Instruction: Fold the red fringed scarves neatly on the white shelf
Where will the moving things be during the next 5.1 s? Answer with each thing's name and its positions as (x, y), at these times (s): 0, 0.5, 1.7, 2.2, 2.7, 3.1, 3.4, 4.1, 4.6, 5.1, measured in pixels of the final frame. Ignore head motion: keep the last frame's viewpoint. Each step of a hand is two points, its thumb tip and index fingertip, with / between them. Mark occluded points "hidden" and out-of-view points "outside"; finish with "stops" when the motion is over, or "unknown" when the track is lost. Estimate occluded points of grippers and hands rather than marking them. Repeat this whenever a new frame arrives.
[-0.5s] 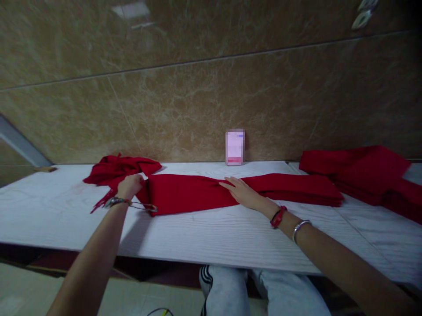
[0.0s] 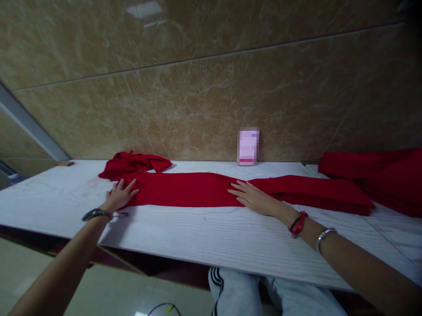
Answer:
right hand: (236, 199)/(226, 193) (241, 191)/(233, 182) (258, 183)/(250, 183) (259, 192)/(243, 188) (259, 191)/(243, 188) (255, 189)/(240, 185) (256, 192)/(241, 192) (245, 193)/(232, 188) (248, 197)/(233, 195) (250, 198)/(235, 200)

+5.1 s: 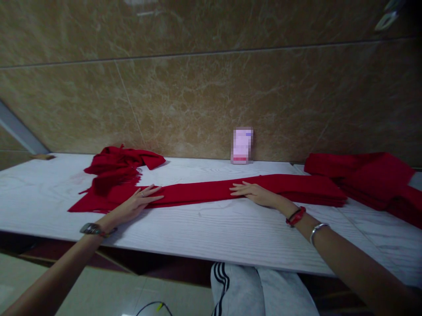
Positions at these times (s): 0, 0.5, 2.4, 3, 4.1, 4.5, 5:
red fringed scarf: (215, 190) (214, 191) (224, 188) (233, 187) (231, 184) (230, 187) (212, 190)
left hand: (150, 202)/(164, 198) (148, 205)/(161, 202) (216, 188)/(218, 179) (227, 196)/(231, 188) unknown
right hand: (243, 194)/(229, 196) (246, 195)/(229, 196) (292, 171)/(289, 163) (245, 195)/(241, 181) (250, 186)/(243, 183) (249, 190)/(238, 186) (222, 197)/(217, 184)

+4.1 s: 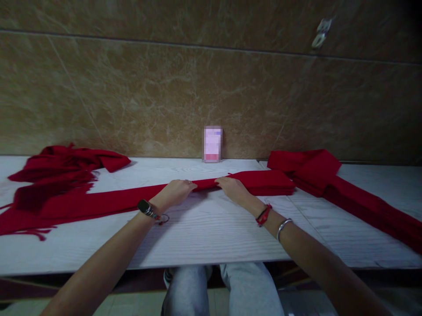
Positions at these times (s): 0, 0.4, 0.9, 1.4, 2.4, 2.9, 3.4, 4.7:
red fringed scarf: (201, 185) (199, 188) (180, 193) (188, 190) (171, 194) (171, 191) (174, 189) (250, 179)
right hand: (219, 185)/(213, 183) (218, 189)/(208, 187) (189, 200)/(186, 186) (227, 187)/(224, 177) (184, 201)/(174, 201) (181, 199)/(172, 194) (185, 190)/(177, 183) (294, 174)/(287, 163)

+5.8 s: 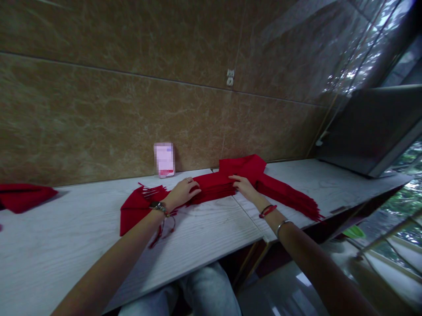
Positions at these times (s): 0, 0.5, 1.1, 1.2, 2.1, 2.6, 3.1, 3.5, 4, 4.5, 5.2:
red fringed scarf: (205, 188) (205, 188) (205, 187) (206, 187) (204, 190) (188, 194) (186, 194) (190, 194) (190, 193) (188, 193) (185, 196)
left hand: (199, 192)/(199, 188) (195, 189)/(199, 187) (192, 193)/(201, 185) (192, 193)/(203, 183) (198, 192)/(203, 185) (153, 194)/(157, 185) (133, 204)/(138, 192) (133, 219)/(143, 199) (128, 214)/(130, 208) (131, 210)/(132, 202) (91, 213)/(103, 197)
right hand: (233, 183)/(227, 178) (227, 184)/(221, 179) (226, 182)/(221, 177) (222, 178)/(217, 172) (209, 183)/(207, 177) (189, 181)/(187, 175) (155, 215)/(152, 204) (164, 208)/(154, 205) (166, 207)/(155, 201) (163, 205)/(158, 198) (164, 209)/(154, 202)

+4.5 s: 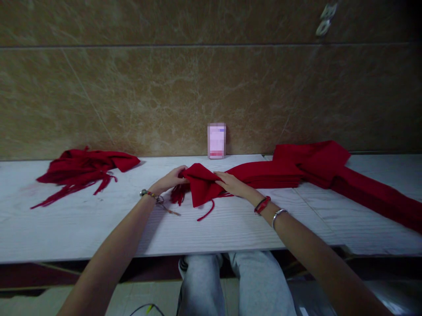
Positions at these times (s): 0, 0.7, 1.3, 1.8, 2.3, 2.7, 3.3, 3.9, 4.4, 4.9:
red fringed scarf: (241, 175) (237, 177) (234, 178) (233, 178) (231, 176) (226, 179) (228, 177) (227, 176) (225, 178) (221, 176)
left hand: (192, 181)/(191, 174) (163, 178)/(169, 167) (159, 196)/(169, 196) (166, 203)/(165, 202) (201, 194)/(198, 181) (199, 192)/(198, 179) unknown
right hand: (215, 181)/(209, 175) (216, 185)/(207, 178) (214, 192)/(204, 189) (214, 196)/(205, 190) (210, 190)/(204, 179) (222, 181)/(217, 172) (250, 178)/(242, 174) (239, 180)/(232, 179) (241, 185)/(235, 183) (211, 189)/(208, 177)

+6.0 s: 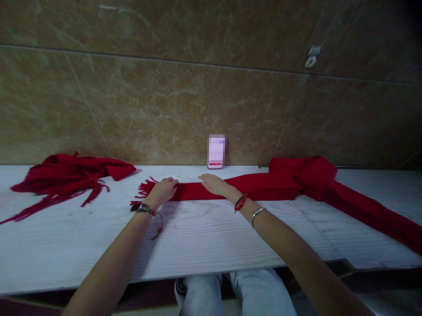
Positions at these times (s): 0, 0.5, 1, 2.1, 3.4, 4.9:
right hand: (202, 185)/(197, 180) (201, 190)/(196, 184) (195, 202)/(193, 190) (195, 203)/(192, 191) unknown

